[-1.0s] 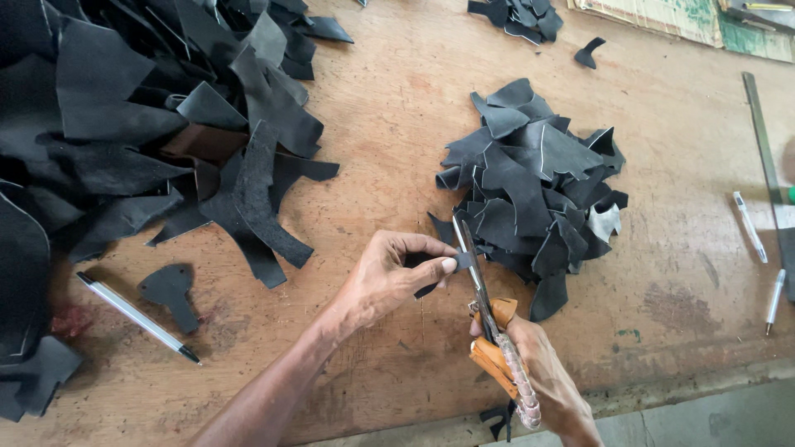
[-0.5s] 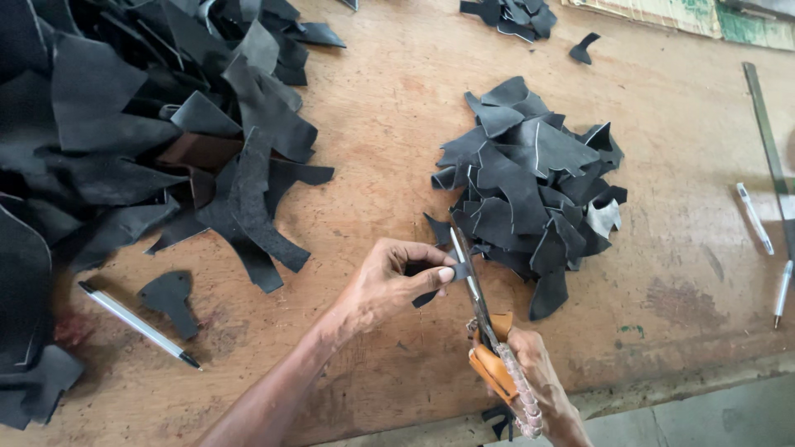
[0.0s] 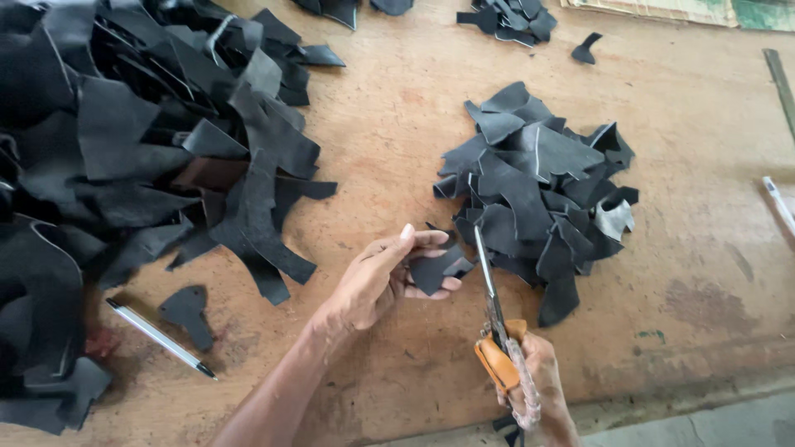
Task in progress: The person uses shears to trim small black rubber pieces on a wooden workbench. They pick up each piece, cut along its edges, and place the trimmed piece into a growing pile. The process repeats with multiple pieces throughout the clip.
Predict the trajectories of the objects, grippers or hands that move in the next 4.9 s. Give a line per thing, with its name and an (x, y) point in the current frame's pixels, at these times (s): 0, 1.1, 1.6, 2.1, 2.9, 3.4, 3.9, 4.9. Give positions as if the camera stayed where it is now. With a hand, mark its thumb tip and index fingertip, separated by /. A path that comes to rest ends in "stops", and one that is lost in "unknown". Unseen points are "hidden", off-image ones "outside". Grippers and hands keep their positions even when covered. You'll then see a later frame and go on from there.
shears with orange wrapped handles: (501, 335) (517, 338) (560, 339) (613, 366) (614, 374) (558, 355) (516, 356) (493, 333)
curved black rubber piece: (514, 194) (514, 194) (514, 194) (514, 194) (514, 194) (512, 195) (451, 192) (426, 213)
small black rubber offcuts: hidden (466, 250) (451, 274) (493, 352) hidden hidden hidden hidden
left hand: (406, 227)/(444, 239) (462, 181)/(453, 130) (454, 308)/(442, 241) (496, 349)/(487, 282) (554, 385)/(570, 339) (494, 195)/(507, 146) (446, 227)/(443, 208) (430, 246)/(414, 215)
right hand: (507, 338)/(490, 339) (521, 354)/(505, 334) (569, 365)/(542, 344) (617, 398)/(578, 368) outside/(570, 391) (583, 378)/(549, 357) (528, 365)/(505, 355) (485, 360)/(481, 345)

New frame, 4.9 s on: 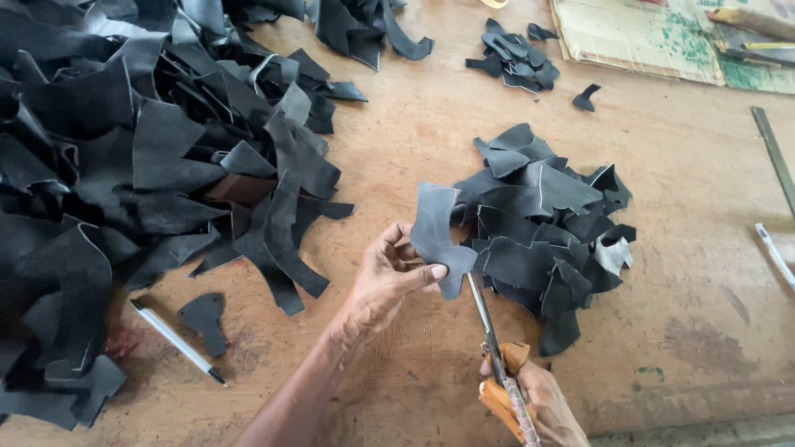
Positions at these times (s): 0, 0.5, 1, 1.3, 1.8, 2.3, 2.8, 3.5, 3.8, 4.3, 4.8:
shears with orange wrapped handles: (497, 360) (508, 359) (509, 356) (497, 357) (502, 344) (472, 324) (471, 319) (472, 318) (471, 318) (476, 323) (469, 316)
curved black rubber piece: (439, 238) (444, 250) (455, 246) (437, 253) (406, 247) (404, 247) (402, 246) (404, 247) stops
left hand: (442, 269)/(428, 239) (435, 254)/(428, 229) (442, 269)/(437, 234) (448, 279)/(442, 247) (438, 257)/(440, 235) (441, 253)/(440, 233) (440, 253)/(437, 230) (439, 252)/(438, 231) (436, 251)/(437, 232) (436, 254)/(441, 235) (438, 256)/(440, 254)
right hand: (488, 387)/(485, 372) (496, 376)/(496, 363) (499, 372)/(499, 359) (485, 372)/(487, 359) (498, 351)/(478, 334) (453, 368)/(448, 333) (457, 342)/(446, 320) (453, 329)/(449, 327) (455, 331)/(449, 329) (463, 341)/(457, 339) (459, 324)/(447, 320)

